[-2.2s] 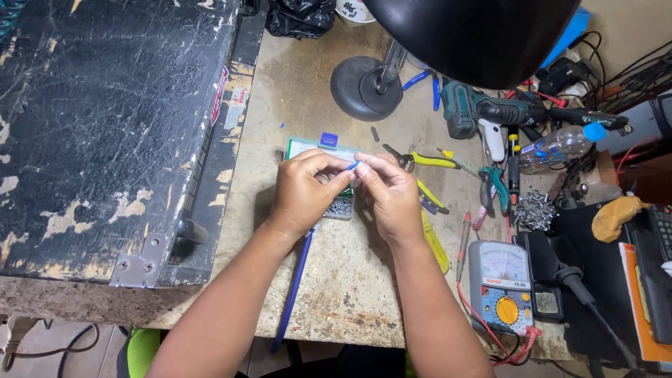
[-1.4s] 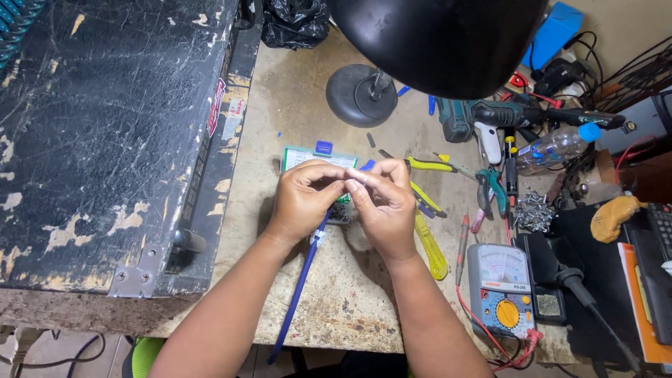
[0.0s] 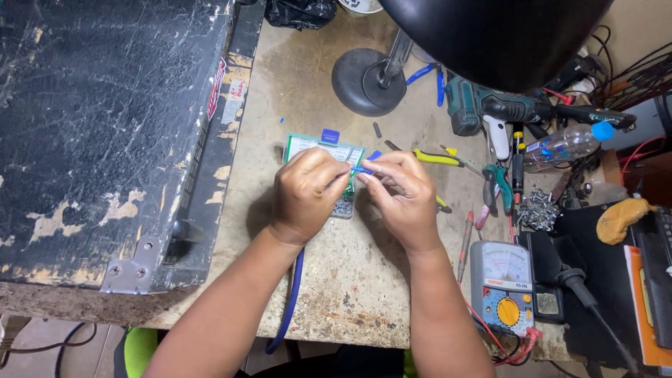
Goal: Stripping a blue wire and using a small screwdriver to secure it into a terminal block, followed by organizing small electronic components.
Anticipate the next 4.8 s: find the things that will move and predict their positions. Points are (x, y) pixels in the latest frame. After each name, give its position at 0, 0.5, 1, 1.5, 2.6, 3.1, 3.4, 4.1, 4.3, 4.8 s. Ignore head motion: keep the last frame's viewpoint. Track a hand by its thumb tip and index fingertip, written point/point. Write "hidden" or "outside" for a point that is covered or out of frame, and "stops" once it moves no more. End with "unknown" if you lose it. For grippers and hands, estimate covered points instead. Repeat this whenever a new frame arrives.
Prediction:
blue cable: (299, 265) (298, 271) (305, 265) (322, 255) (316, 258) (320, 256) (319, 257) (309, 260) stops
left hand: (349, 163)/(350, 168) (353, 170)/(351, 177) (357, 170)/(357, 174) (370, 180)/(363, 178) (363, 179)/(362, 171) (368, 182)/(359, 167) (370, 184)/(361, 169) (356, 172)/(355, 166) (356, 171)/(354, 169) (355, 174)/(353, 174)
right hand: (361, 174)/(364, 160) (359, 175)/(362, 171) (365, 176)/(365, 174) (359, 185)/(364, 169) (377, 168)/(371, 161) (376, 166)/(371, 160) (370, 168)/(365, 160) (376, 163)/(372, 162) (371, 166)/(367, 165) (365, 171)/(369, 173)

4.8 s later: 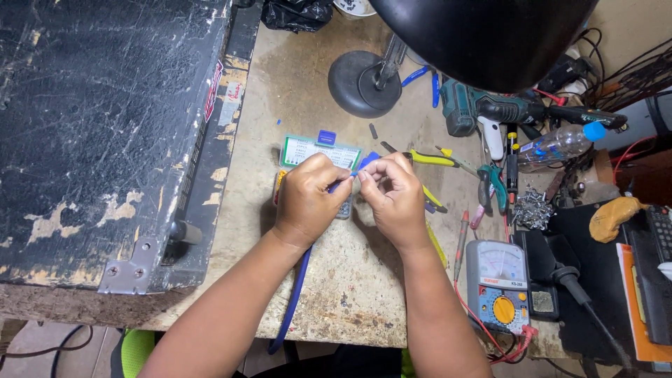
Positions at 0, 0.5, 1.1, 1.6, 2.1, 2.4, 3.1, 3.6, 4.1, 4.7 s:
right hand: (362, 172)/(365, 174) (375, 163)/(370, 161) (361, 168)/(354, 166) (359, 167)/(354, 164) (358, 167)/(352, 164) (359, 167)/(352, 164) (371, 162)/(369, 160) (367, 165)/(365, 160) (357, 171)/(358, 161) (358, 181)/(360, 161)

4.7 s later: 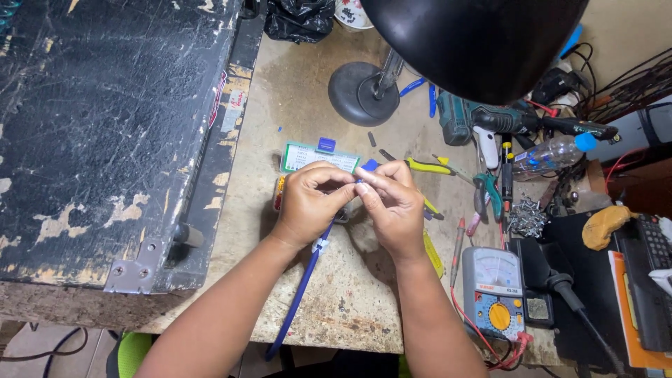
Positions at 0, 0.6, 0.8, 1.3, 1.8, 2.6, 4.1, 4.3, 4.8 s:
blue cable: (313, 260) (314, 262) (314, 260) (302, 270) (299, 275) (315, 260) (303, 267) stops
left hand: (360, 183)/(354, 180) (357, 180)/(353, 184) (354, 182)/(354, 182) (345, 173)/(347, 178) (348, 178)/(345, 187) (359, 181)/(356, 179) (343, 174)/(343, 177) stops

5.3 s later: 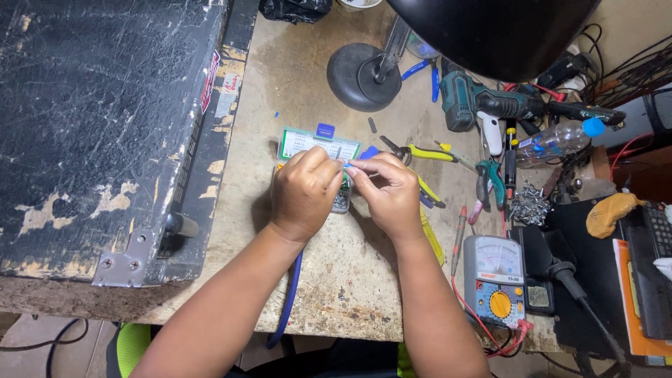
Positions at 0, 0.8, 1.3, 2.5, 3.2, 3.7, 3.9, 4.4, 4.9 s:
blue cable: (297, 262) (299, 249) (293, 243) (267, 285) (275, 238) (273, 239) (273, 239) (273, 240) (263, 248)
left hand: (339, 163)/(338, 170) (333, 175)/(338, 164) (310, 143)/(294, 138) (280, 202)/(278, 198) (299, 146)/(305, 138) (296, 143)/(301, 136) (295, 142)/(301, 136) (300, 143)/(306, 138) (323, 167)/(324, 156)
right hand: (350, 168)/(351, 160) (346, 168)/(346, 159) (355, 166)/(353, 159) (365, 167)/(364, 159) (357, 178)/(351, 170) (344, 180)/(338, 169) (340, 189)/(335, 179) (334, 198)/(333, 194) (354, 177)/(358, 168)

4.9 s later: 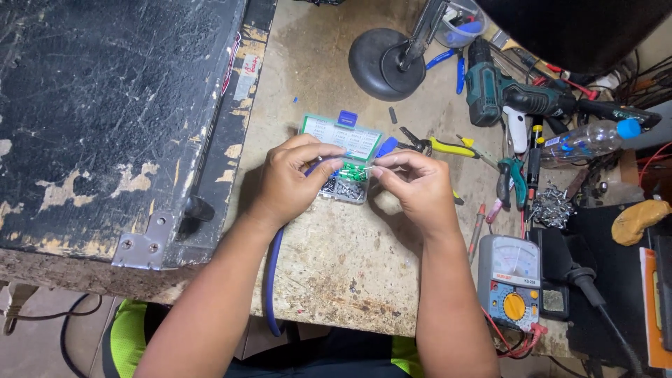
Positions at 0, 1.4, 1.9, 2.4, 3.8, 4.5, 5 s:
blue cable: (277, 239) (277, 241) (278, 242) (278, 242) (291, 240) (283, 240) (282, 240)
small grey wire ferrule: (371, 165) (361, 163) (364, 167) (358, 170) hidden (357, 160) (360, 162)
left hand: (342, 160)/(343, 149) (344, 164)/(348, 154) (346, 168)/(352, 160) (351, 175)/(353, 164) (345, 171)/(351, 167) (342, 166)/(343, 156) (339, 170)/(342, 161)
right hand: (372, 171)/(377, 163) (365, 169)/(378, 136) (359, 176)/(372, 139) (358, 176)/(372, 136) (343, 182)/(351, 178) (360, 170)/(363, 152) (366, 162)/(365, 155)

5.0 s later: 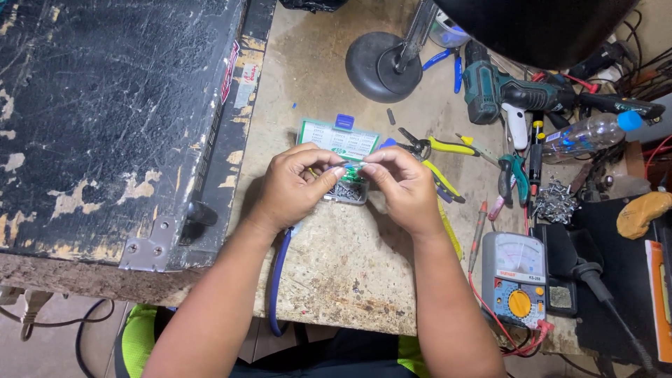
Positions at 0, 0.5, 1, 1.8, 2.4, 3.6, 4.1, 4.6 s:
blue cable: (286, 242) (289, 243) (304, 253) (355, 306) (323, 312) (326, 283) (336, 285) (337, 288)
yellow utility knife: (450, 233) (450, 233) (450, 233) (450, 233) (450, 233) (429, 252) (377, 297) (376, 299)
left hand: (340, 171)/(342, 162) (335, 161)/(336, 154) (318, 180)/(319, 183) (360, 323)/(363, 293) (330, 331)/(325, 323) (342, 270)/(339, 263) (349, 270)/(347, 265) (347, 274)/(349, 268)
right hand: (366, 162)/(365, 155) (359, 186)/(357, 176) (440, 163)/(443, 154) (366, 290)/(366, 289) (345, 272)/(344, 269) (425, 275)/(431, 252) (380, 311)/(380, 282) (383, 319)/(380, 290)

